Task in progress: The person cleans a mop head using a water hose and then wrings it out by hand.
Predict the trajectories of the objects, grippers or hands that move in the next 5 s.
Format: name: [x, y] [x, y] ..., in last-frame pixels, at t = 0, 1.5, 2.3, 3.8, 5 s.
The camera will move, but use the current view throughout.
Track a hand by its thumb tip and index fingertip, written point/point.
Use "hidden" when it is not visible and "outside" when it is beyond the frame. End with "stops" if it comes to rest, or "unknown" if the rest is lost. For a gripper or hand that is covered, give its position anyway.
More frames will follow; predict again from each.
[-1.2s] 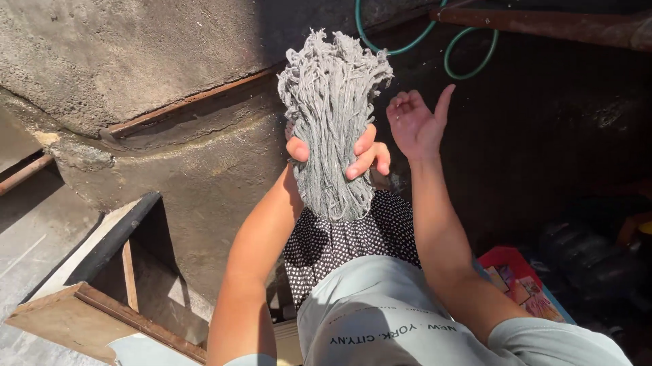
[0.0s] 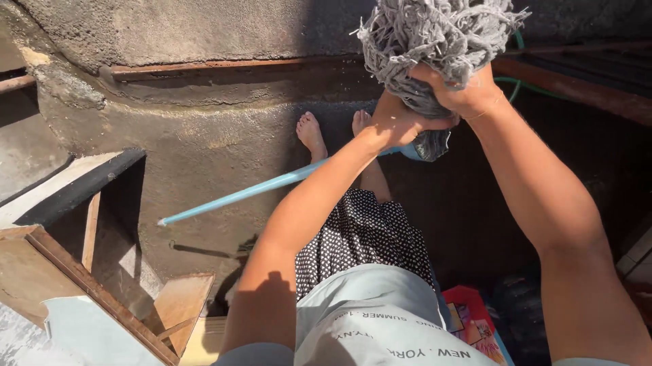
gray string mop with blue handle: [428, 76] [403, 144] [417, 89] [436, 136] [444, 108]
left hand: [451, 124]/[444, 83] [389, 141]/[437, 147] [453, 112]/[454, 104] [485, 163]/[509, 169] [497, 94]/[489, 54]
right hand: [411, 68]/[416, 40] [423, 122]/[380, 113] [401, 63]/[411, 14] [537, 136]/outside outside/[448, 41]

